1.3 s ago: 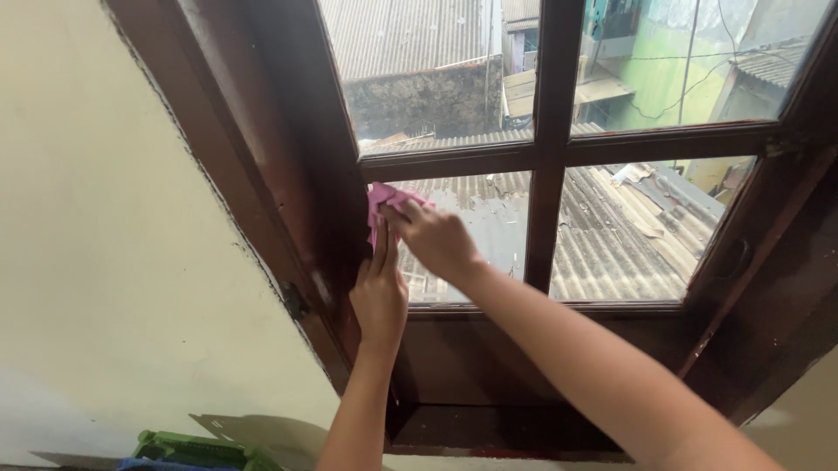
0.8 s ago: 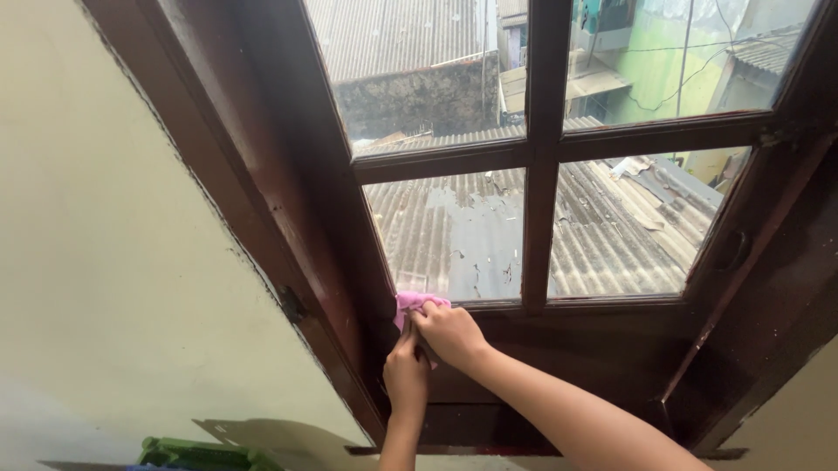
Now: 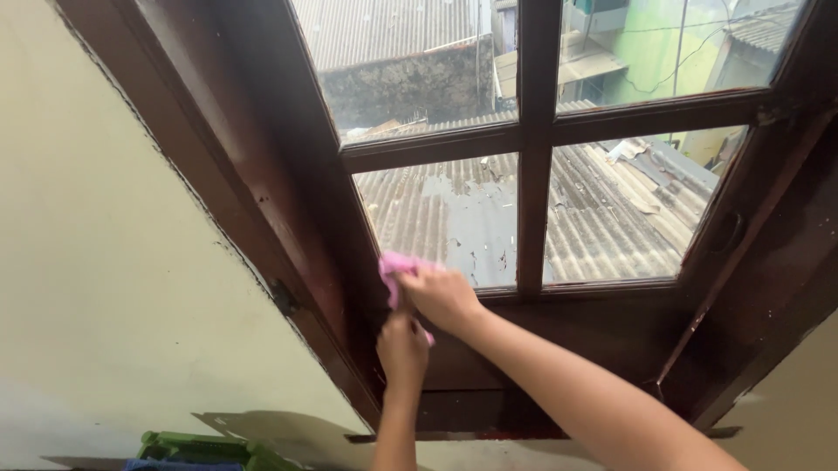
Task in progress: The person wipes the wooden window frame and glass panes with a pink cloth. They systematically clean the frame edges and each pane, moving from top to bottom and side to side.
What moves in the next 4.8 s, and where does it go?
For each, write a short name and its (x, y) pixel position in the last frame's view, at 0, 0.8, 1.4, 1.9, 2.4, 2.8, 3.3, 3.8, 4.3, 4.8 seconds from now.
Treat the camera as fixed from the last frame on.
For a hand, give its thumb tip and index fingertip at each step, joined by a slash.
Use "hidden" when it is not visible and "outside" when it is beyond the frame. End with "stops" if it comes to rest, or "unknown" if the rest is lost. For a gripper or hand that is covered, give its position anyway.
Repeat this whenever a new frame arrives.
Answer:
pink cloth: (401, 273) (408, 239) (417, 190) (456, 294) (459, 198) (475, 284) (489, 244) (506, 174) (517, 289) (554, 154)
left hand: (406, 327)/(410, 296) (420, 302)/(421, 259) (437, 260)/(438, 201) (460, 345)/(469, 302) (450, 273)/(461, 202) (481, 328)/(487, 296) (493, 300)/(497, 269) (505, 250)/(511, 186) (521, 328)/(530, 312) (536, 234)/(561, 183)
right hand: (406, 287)/(399, 271) (410, 253)/(398, 241) (428, 205)/(411, 181) (473, 311)/(457, 300) (471, 208)/(452, 185) (487, 295)/(471, 281) (493, 260)/(485, 248) (516, 204)/(503, 174) (524, 306)/(508, 289) (570, 184)/(554, 150)

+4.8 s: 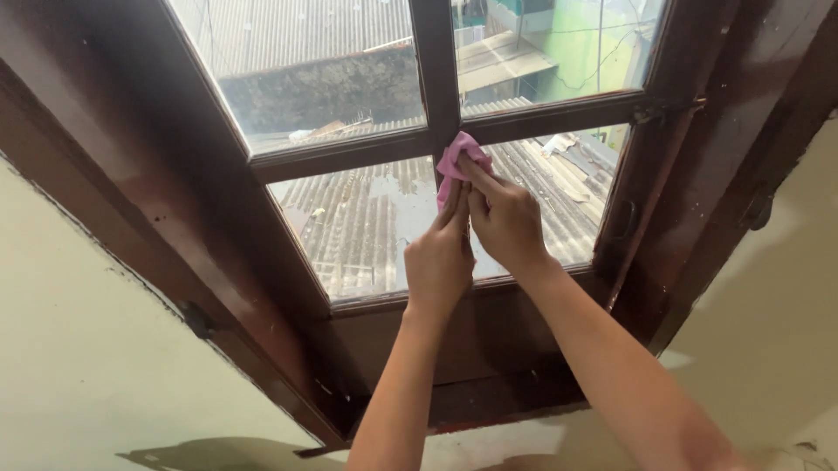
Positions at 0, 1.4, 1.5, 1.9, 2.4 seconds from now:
pink cloth: (460, 160) (497, 277) (501, 273) (502, 159) (526, 240)
left hand: (451, 238)/(469, 187) (508, 331)/(518, 316) (515, 325)/(522, 313) (510, 239)/(520, 180) (536, 295)/(537, 255)
right hand: (477, 188)/(458, 156) (498, 293)/(482, 277) (502, 285)/(487, 267) (510, 181)/(496, 160) (532, 263)/(519, 243)

